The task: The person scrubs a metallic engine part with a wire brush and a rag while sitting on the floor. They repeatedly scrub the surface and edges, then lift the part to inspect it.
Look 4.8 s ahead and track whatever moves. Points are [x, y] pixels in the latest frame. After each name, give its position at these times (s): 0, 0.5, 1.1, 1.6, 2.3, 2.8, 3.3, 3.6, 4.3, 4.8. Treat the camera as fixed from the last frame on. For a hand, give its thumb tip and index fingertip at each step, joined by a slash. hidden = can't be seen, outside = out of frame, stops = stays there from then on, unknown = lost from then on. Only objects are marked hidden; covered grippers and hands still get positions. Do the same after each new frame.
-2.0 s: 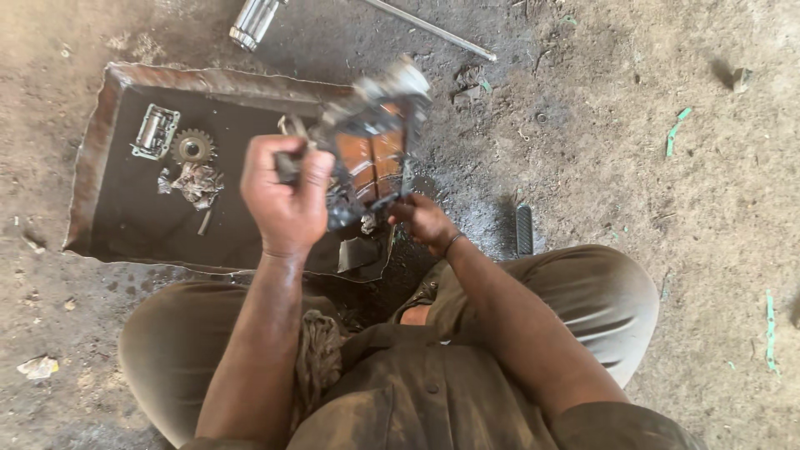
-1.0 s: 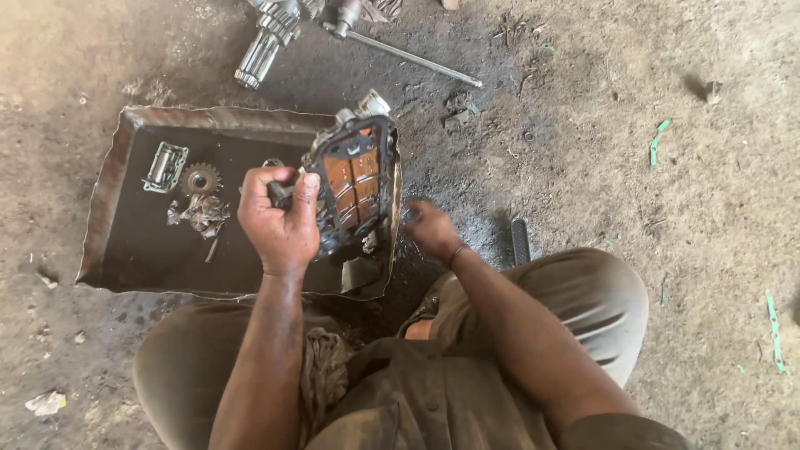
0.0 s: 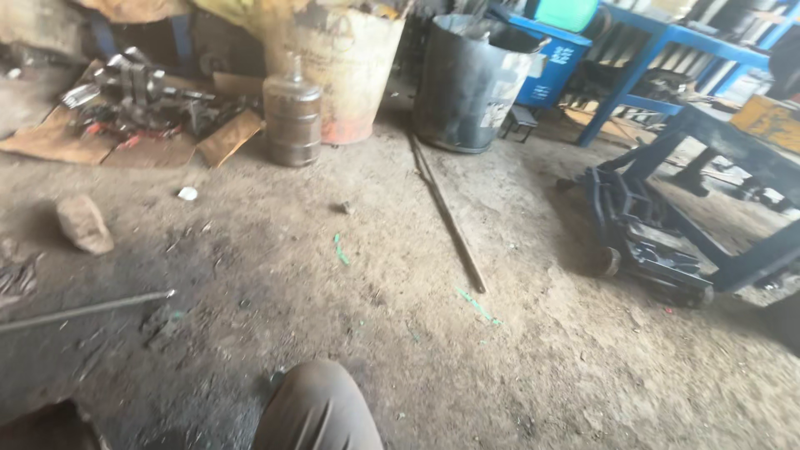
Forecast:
metal engine oil cooler housing with orange interior: hidden hidden outside outside outside outside outside outside outside [252, 350]
dirty gray-brown rag: hidden hidden [156, 417] [112, 432] [184, 307] outside [400, 268] outside outside outside
flat metal scraper blade: hidden hidden hidden [150, 358] hidden hidden hidden hidden [431, 358] hidden
right hand: [272, 376]/[272, 381] [229, 445]/[234, 434] [167, 392]/[168, 365] [123, 382]/[150, 345] [249, 300]/[253, 309] [262, 392]/[251, 378] outside [228, 443]/[247, 422] [416, 391]/[416, 382] [395, 319]/[380, 317]

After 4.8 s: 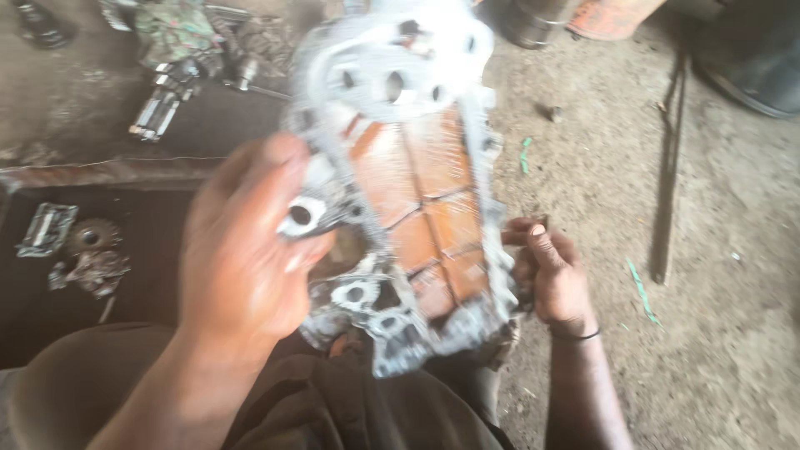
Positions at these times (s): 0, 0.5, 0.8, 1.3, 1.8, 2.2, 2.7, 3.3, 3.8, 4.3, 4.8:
metal engine oil cooler housing with orange interior: [406, 200] [436, 231] [441, 226] [443, 219] [444, 222] [439, 221] [443, 232] [436, 246] stops
flat metal scraper blade: hidden hidden hidden [518, 281] [486, 291] [524, 281] [514, 265] [489, 262] [486, 261] [561, 326] [521, 318]
left hand: [281, 159]/[293, 165] [364, 160]/[375, 172] [366, 160]/[376, 169] [379, 158]/[379, 171] [391, 161]/[384, 179] [388, 162]/[384, 177] [388, 168]/[385, 181] stops
right hand: [538, 224]/[515, 219] [527, 245]/[507, 247] [554, 237]/[532, 230] [529, 282]/[528, 272] [493, 291]/[497, 283] [532, 285]/[535, 270] [528, 266]/[525, 260] [500, 257]/[499, 259] [501, 253]/[494, 260] [569, 305]/[558, 316] [538, 312]/[520, 295]

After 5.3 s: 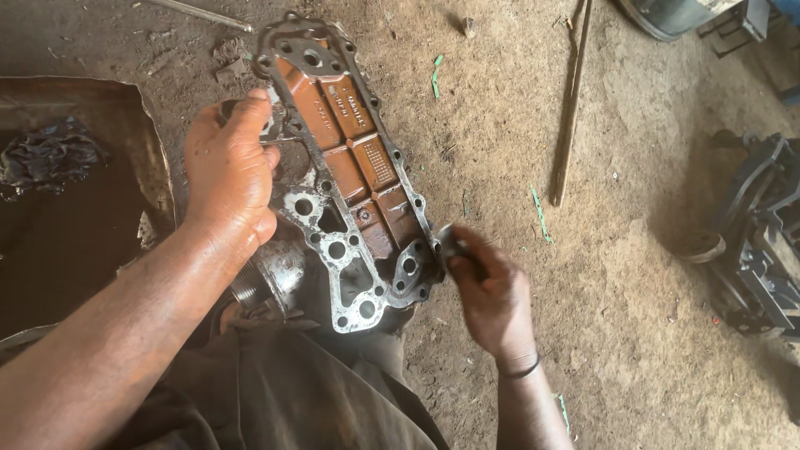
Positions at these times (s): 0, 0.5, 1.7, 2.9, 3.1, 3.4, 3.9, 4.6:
metal engine oil cooler housing with orange interior: [344, 177] [341, 173] [323, 178] [302, 165] [288, 203] [297, 210] stops
flat metal scraper blade: [448, 244] [439, 251] [493, 263] [474, 197] [447, 187] [469, 187] [454, 180] [484, 170]
left hand: [260, 92]/[256, 106] [255, 96]/[249, 116] [223, 104]/[222, 113] [98, 169]/[172, 171] [49, 150]/[184, 171] [56, 117]/[173, 154] [109, 93]/[171, 92] [58, 114]/[118, 83]
right hand: [459, 257]/[459, 231] [444, 257]/[442, 245] [492, 255]/[495, 251] [442, 201]/[437, 201] [429, 199]/[432, 179] [443, 197]/[443, 171] [477, 166]/[435, 160] [481, 186]/[458, 185]

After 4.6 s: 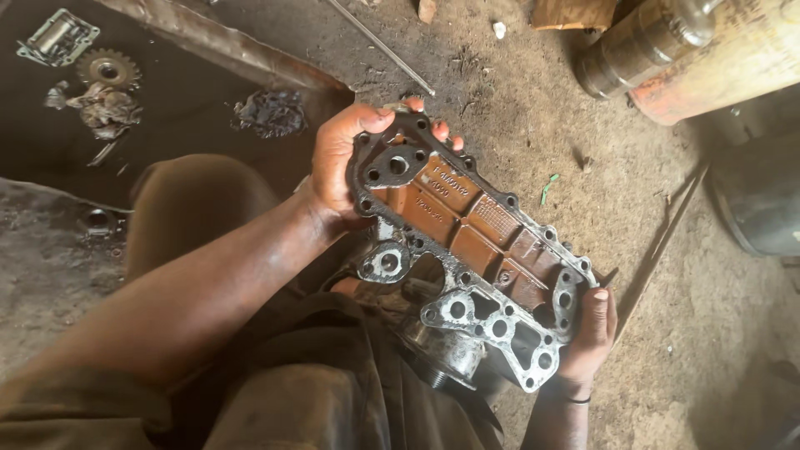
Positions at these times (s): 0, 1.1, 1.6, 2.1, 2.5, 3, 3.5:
metal engine oil cooler housing with orange interior: [462, 244] [552, 268] [476, 258] [453, 229] [449, 217] [454, 224] [456, 227]
flat metal scraper blade: [608, 280] hidden [533, 334] [502, 360] [539, 341] [511, 324] [535, 333]
left hand: [381, 117]/[417, 110] [520, 116]/[556, 122] [490, 151]/[509, 156] [440, 116]/[457, 131] [433, 111]/[449, 126] [433, 120]/[450, 132] [434, 124]/[450, 131]
right hand: [601, 293]/[575, 281] [695, 344]/[649, 322] [531, 332]/[515, 330] [513, 343]/[491, 331] [520, 360]/[516, 346] [513, 351]/[520, 340] [530, 345]/[538, 336]

